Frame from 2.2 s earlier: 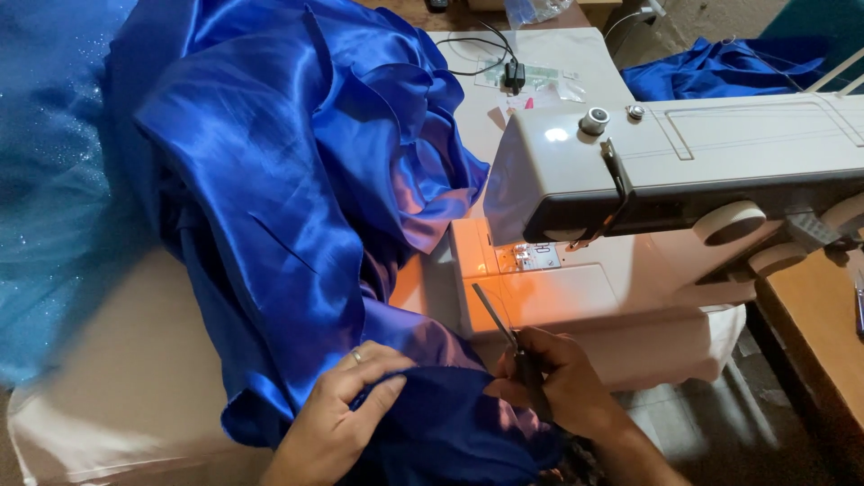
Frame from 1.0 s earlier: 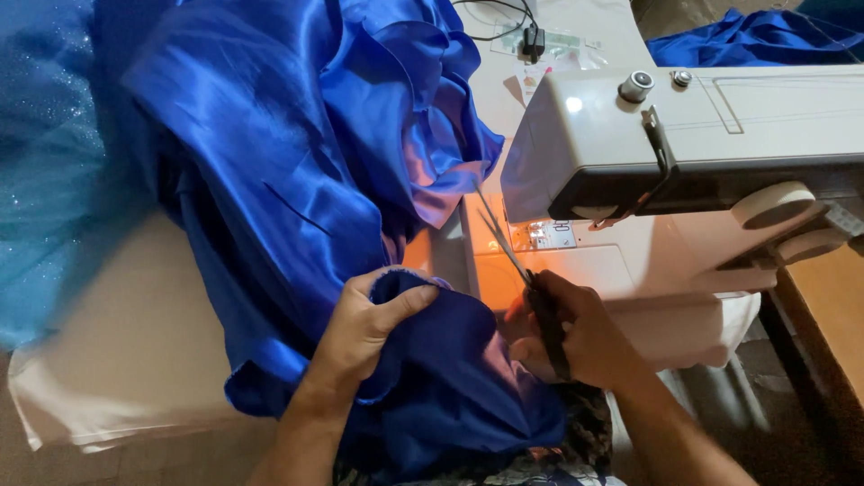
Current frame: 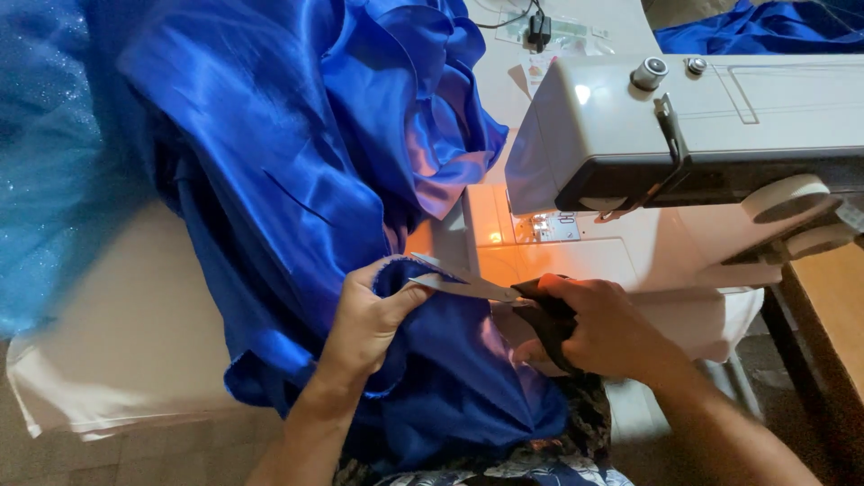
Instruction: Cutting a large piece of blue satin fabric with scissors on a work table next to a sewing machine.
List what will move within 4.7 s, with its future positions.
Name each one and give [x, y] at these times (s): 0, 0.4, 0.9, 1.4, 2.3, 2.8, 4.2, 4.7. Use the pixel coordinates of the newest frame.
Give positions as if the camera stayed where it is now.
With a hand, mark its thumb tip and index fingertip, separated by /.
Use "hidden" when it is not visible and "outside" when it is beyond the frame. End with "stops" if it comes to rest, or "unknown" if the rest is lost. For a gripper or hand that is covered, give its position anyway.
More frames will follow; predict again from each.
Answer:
black-handled scissors: [514, 294] [512, 294] [524, 288] [510, 294] [518, 293] [519, 304] [480, 302] [507, 302]
left hand: [444, 274]/[430, 281] [443, 271]/[427, 280] [442, 270]/[425, 282] [450, 285]/[453, 284] [460, 296]/[465, 291] [475, 319]/[476, 314] [464, 349]/[479, 318] [374, 371]/[391, 344]
right hand: [515, 356]/[540, 317] [511, 349]/[532, 313] [523, 341]/[551, 320] [512, 360]/[532, 312] [525, 355]/[544, 320] [532, 371]/[544, 318] [473, 350]/[488, 325] [492, 352]/[503, 319]

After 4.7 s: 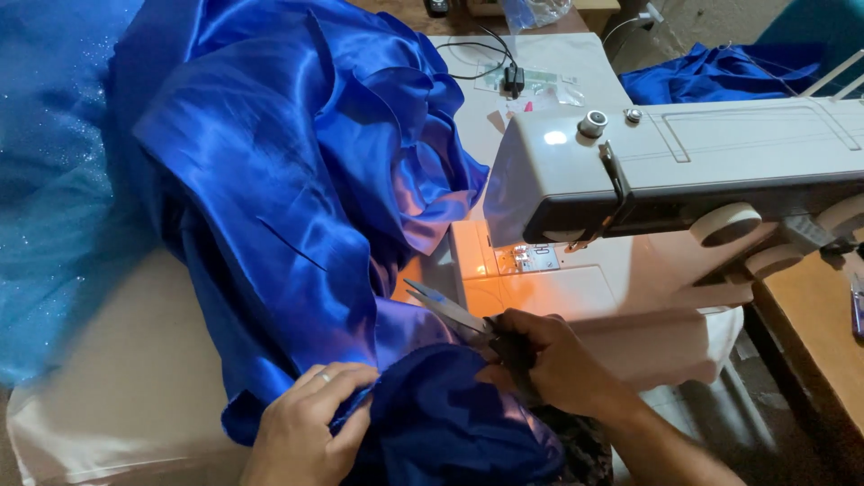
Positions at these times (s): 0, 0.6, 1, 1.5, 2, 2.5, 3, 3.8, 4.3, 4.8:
black-handled scissors: [489, 329] [512, 317] [514, 317] [517, 327] [514, 328] [511, 328] [515, 327] [509, 319] stops
left hand: [363, 402]/[379, 374] [433, 348]/[420, 316] [433, 312]/[431, 311] [432, 300]/[431, 297] [426, 298]/[421, 296] [424, 297]/[420, 298] [436, 304]/[431, 309] [440, 304]/[435, 313] [452, 312]/[451, 311] [456, 315]/[456, 311]
right hand: [476, 379]/[486, 346] [487, 371]/[503, 343] [498, 374]/[512, 348] [514, 394]/[542, 350] [509, 387]/[533, 350] [521, 383]/[535, 357] [519, 396]/[536, 356] [525, 373]/[535, 344] [536, 371]/[523, 340] [514, 372]/[527, 344]

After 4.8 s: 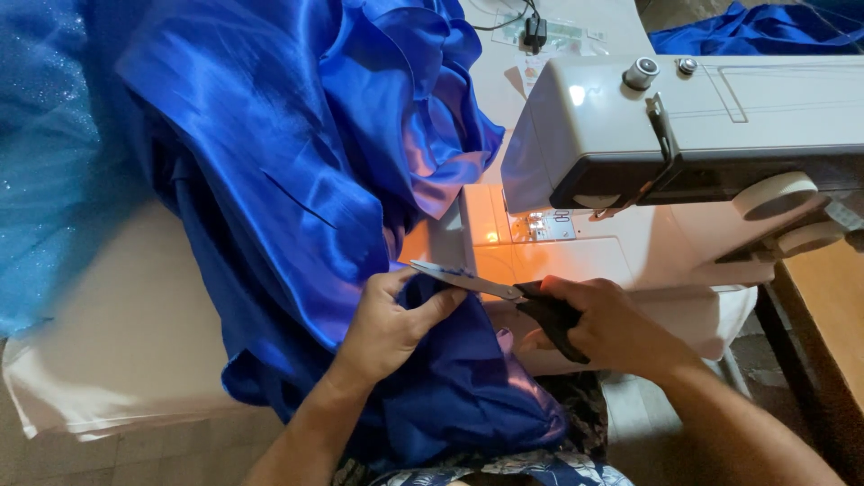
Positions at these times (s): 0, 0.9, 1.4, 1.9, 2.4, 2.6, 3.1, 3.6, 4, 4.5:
left hand: [470, 286]/[470, 281] [473, 303]/[475, 295] [442, 350]/[427, 355] [401, 308]/[411, 312] [441, 290]/[438, 277] [446, 284]/[446, 270] [442, 277]/[444, 262] [438, 272]/[440, 257] [439, 271]/[440, 259] [440, 280]/[440, 273]
right hand: [524, 346]/[539, 318] [504, 365]/[518, 323] [497, 354]/[504, 325] [502, 361]/[498, 321] [501, 346]/[519, 324] [523, 356]/[538, 314] [554, 343]/[540, 307] [541, 347]/[530, 306] [523, 348]/[542, 314] [567, 338]/[543, 314]

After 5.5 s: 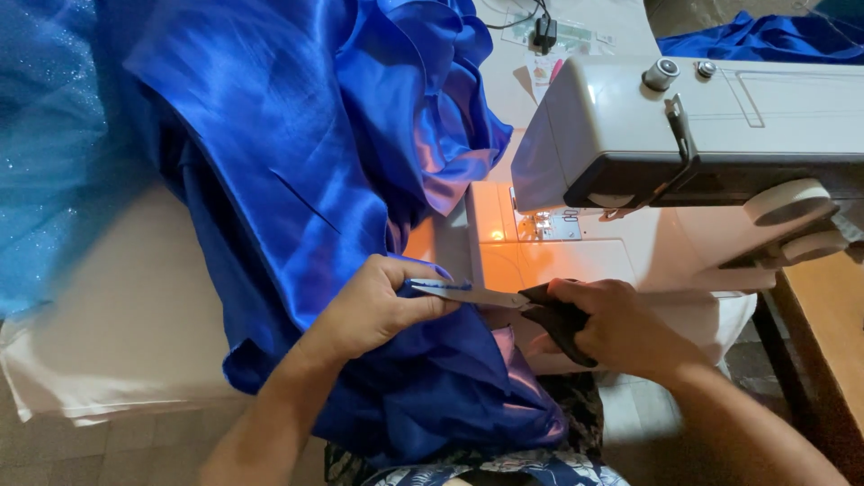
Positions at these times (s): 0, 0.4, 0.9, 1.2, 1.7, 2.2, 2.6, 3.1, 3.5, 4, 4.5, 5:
large royal blue satin fabric: [321, 186] [319, 187] [321, 187] [322, 189] [324, 187] [321, 188] [305, 200] [303, 202] [308, 203] [312, 199] stops
black-handled scissors: [520, 300] [512, 305] [513, 303] [531, 296] [501, 281] [547, 296] [555, 294] [560, 295] [577, 278] [564, 300] [557, 297] [557, 298]
left hand: [458, 307]/[461, 295] [468, 315]/[467, 302] [469, 316]/[466, 308] [470, 312]/[473, 295] [463, 333]/[466, 321] [442, 334]/[448, 327] [461, 309]/[461, 297] [472, 312]/[473, 297] [472, 304]/[472, 289] [475, 297]/[473, 281] stops
right hand: [549, 345]/[544, 313] [532, 350]/[535, 310] [540, 346]/[536, 313] [535, 360]/[543, 318] [489, 335]/[501, 308] [512, 354]/[535, 333] [513, 346]/[533, 330] [520, 350]/[541, 330] [553, 349]/[568, 311] [557, 371]/[576, 331] [554, 367]/[565, 326] [550, 368]/[566, 327]

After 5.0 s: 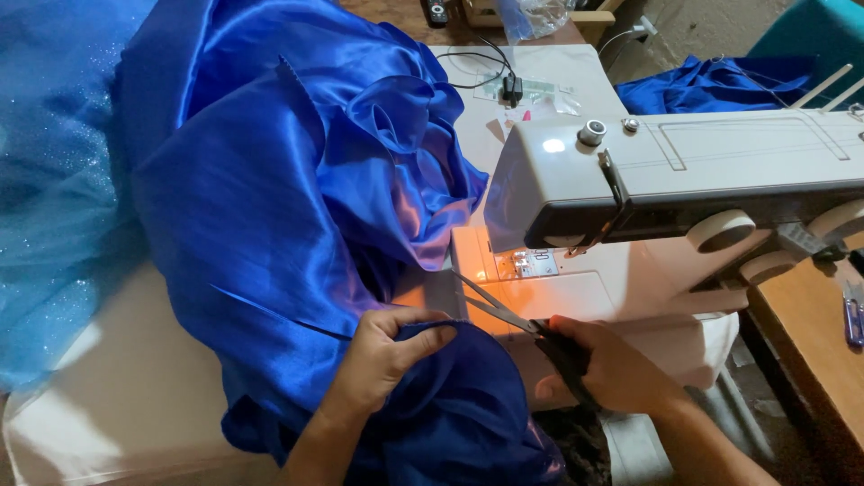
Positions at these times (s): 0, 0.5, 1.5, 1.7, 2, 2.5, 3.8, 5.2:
left hand: [455, 332]/[454, 318] [461, 344]/[458, 326] [465, 345]/[461, 328] [465, 345]/[462, 328] [462, 338]/[459, 323] [459, 331]/[456, 318] [464, 332]/[467, 322] [463, 346]/[465, 334]
right hand: [533, 396]/[546, 355] [535, 393]/[552, 358] [536, 394]/[558, 362] [539, 395]/[548, 355] [539, 396]/[547, 351] [536, 395]/[556, 361] [530, 402]/[549, 355] [557, 386]/[541, 347]

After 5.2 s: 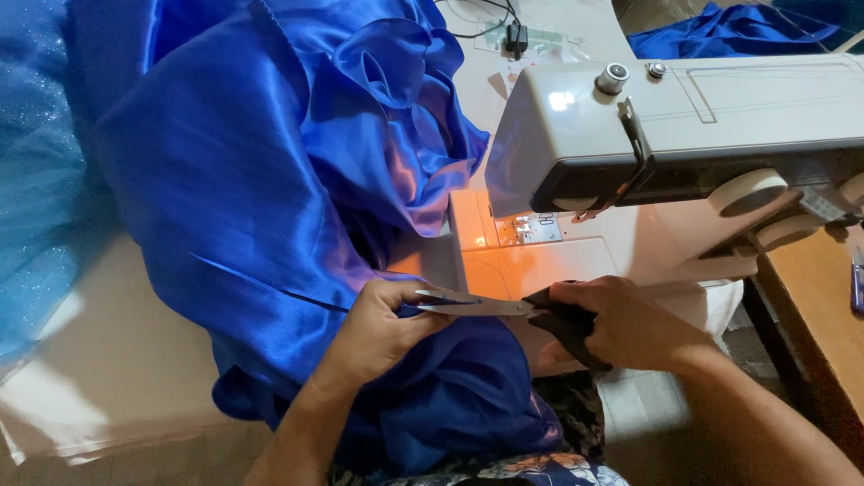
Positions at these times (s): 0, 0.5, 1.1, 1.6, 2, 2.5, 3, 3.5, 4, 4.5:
black-handled scissors: [524, 308] [533, 309] [528, 308] [527, 309] [526, 308] [516, 311] [516, 311] [524, 300] [497, 277] [526, 269]
left hand: [463, 317]/[466, 304] [446, 311]/[448, 293] [449, 313]/[448, 298] [455, 318]/[458, 304] [458, 324]/[461, 309] [463, 327]/[465, 308] [465, 326]/[466, 304] [464, 322]/[466, 305] [455, 330]/[456, 311] [407, 323]/[380, 322]
right hand: [560, 356]/[544, 317] [555, 363]/[561, 328] [565, 355]/[550, 329] [552, 361]/[556, 324] [580, 347]/[547, 320] [562, 351]/[532, 321] [564, 353]/[526, 315] [557, 354]/[544, 328] [485, 323]/[498, 300] [506, 319]/[520, 303]

